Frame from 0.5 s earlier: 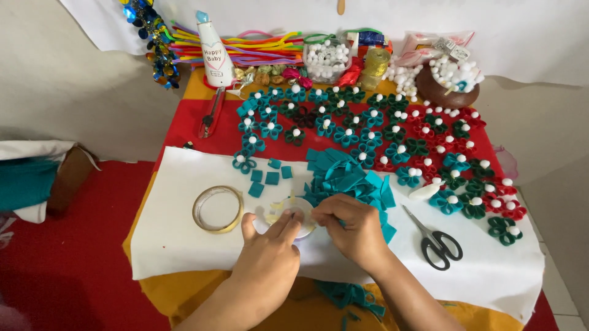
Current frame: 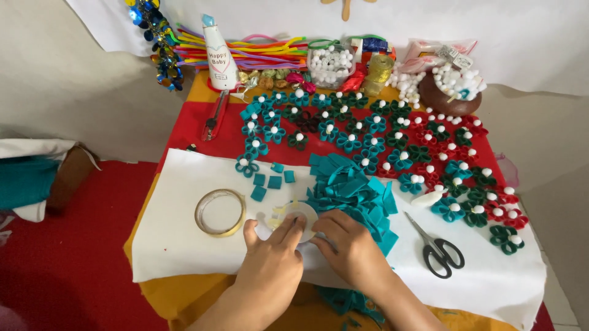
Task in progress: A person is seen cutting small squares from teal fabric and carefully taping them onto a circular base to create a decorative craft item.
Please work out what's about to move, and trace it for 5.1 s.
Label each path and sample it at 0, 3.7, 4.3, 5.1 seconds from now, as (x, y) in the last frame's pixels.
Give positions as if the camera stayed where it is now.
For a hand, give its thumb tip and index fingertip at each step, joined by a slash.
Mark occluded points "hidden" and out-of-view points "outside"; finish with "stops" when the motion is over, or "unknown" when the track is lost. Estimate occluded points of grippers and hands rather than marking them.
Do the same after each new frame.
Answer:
right hand: (316, 243)/(313, 228) (353, 309)/(351, 292) (361, 317)/(360, 311) (364, 294)/(385, 295)

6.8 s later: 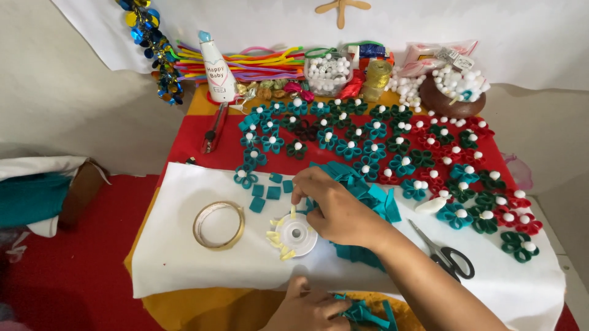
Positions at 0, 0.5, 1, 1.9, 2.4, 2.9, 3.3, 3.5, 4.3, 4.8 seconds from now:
white plastic ribbon spool: (295, 234) (296, 238) (293, 241) (308, 236) (307, 245) (299, 242) (306, 242) (308, 239) (309, 241) (296, 238)
bunch of pale yellow tape scraps: (278, 242) (278, 242) (278, 252) (297, 251) (297, 251) (297, 251) (297, 251) (297, 251) (284, 232) (279, 224)
left hand: (345, 323)/(340, 326) (334, 302)/(325, 302) (332, 299)/(327, 295) (329, 298)/(316, 264) (321, 304)/(317, 305) (313, 291)/(309, 288) (319, 289)/(304, 263) (319, 286)/(298, 262) (316, 286)/(303, 249) (319, 282)/(296, 245)
right hand: (317, 213)/(298, 206) (300, 217)/(295, 217) (275, 245)/(282, 221) (286, 198)/(289, 201) (286, 209)/(288, 207) (286, 195)/(286, 186) (291, 195)/(293, 192) (307, 188)/(302, 185) (283, 226)/(288, 222) (284, 217)/(283, 217)

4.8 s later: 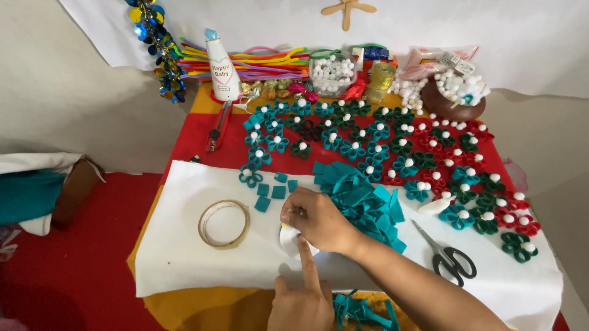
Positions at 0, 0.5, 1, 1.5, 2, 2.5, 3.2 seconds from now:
left hand: (321, 283)/(298, 246) (313, 285)/(298, 273) (299, 302)/(293, 292) (302, 300)/(297, 287) (300, 292)/(292, 278) stops
right hand: (287, 218)/(286, 218) (324, 194)/(319, 195) outside/(368, 329) (367, 330)/(352, 328) (375, 324)/(367, 319) (369, 315)/(373, 318) (370, 307)/(375, 318)

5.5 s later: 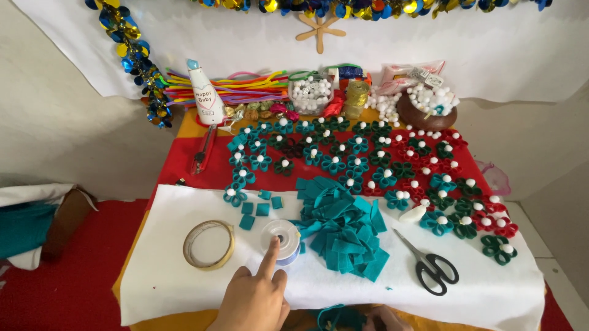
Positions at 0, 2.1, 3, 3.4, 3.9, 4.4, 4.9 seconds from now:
small teal fabric square: hidden hidden hidden (289, 264) (259, 240) (225, 230) (230, 266)
left hand: (280, 300)/(273, 289) (282, 298)/(274, 285) (280, 297)/(274, 287) (290, 274)/(288, 265) (261, 248)/(257, 245) (229, 236)/(226, 231) (225, 271)/(223, 269)

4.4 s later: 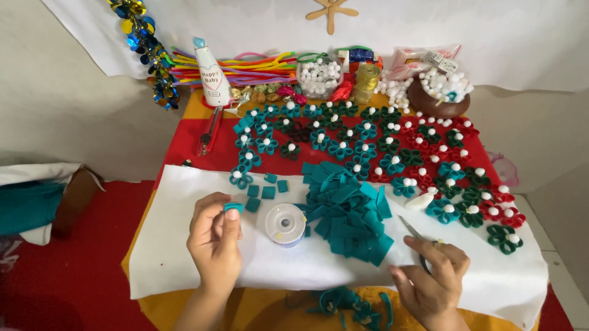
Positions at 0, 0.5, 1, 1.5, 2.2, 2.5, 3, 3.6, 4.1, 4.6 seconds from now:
roll of yellow double-sided tape: (216, 222) (215, 222) (292, 271) (330, 280) (342, 288) (328, 281) (340, 243) (348, 252) (337, 260) (339, 265)
black-handled scissors: (424, 246) (424, 246) (424, 246) (424, 246) (424, 246) (424, 246) (444, 257) (405, 287) (439, 258) (453, 237)
small teal fabric square: (233, 208) (236, 244) (288, 316) (326, 323) (319, 323) (313, 320) (346, 286) (359, 291) (403, 254) (424, 251)
left hand: (236, 214)/(233, 209) (232, 250)/(230, 247) (286, 313)/(278, 309) (325, 321)/(319, 320) (317, 327)/(315, 324) (310, 323)/(312, 317) (336, 294)/(340, 287) (352, 299)/(348, 293) (346, 299)/(351, 290) (343, 305)/(342, 308)
right hand: (386, 273)/(397, 276) (390, 273)/(414, 250) (363, 286)/(367, 261) (359, 278)/(362, 280) (406, 262)/(390, 268) (448, 266)/(458, 262) (451, 279)/(461, 268) (368, 308)/(396, 270) (413, 267)/(443, 243) (434, 253)/(464, 235)

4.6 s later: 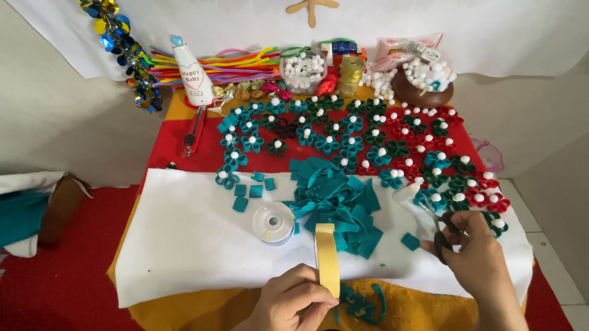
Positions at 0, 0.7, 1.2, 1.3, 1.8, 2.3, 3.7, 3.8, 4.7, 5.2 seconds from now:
roll of yellow double-sided tape: (327, 262) (325, 261) (321, 256) (323, 258) (319, 255) (318, 258) (313, 258) (317, 259) (343, 278) (329, 259)
black-handled scissors: (439, 228) (439, 252) (409, 276) (408, 277) (406, 257) (390, 277) (376, 276) (380, 272) (386, 259) (373, 251)
small yellow tape strip: hidden hidden (360, 295) (357, 294) (350, 291) (347, 288) hidden hidden hidden hidden
left hand: (332, 302)/(331, 306) (329, 302)/(333, 298) (351, 307)/(354, 288) (352, 309)/(351, 294) (338, 303)/(337, 299) (344, 299)/(342, 296) (328, 291)/(342, 291) (331, 293)/(339, 296) (349, 315)/(345, 308) (344, 294)/(339, 252)
right hand: (422, 244)/(450, 224) (415, 278)/(406, 242) (391, 308)/(373, 253) (384, 312)/(370, 258) (371, 278)/(393, 241) (363, 292)/(385, 259) (375, 299)/(380, 265) (381, 299)/(382, 260) (361, 277)/(385, 239) (350, 264)/(371, 230)

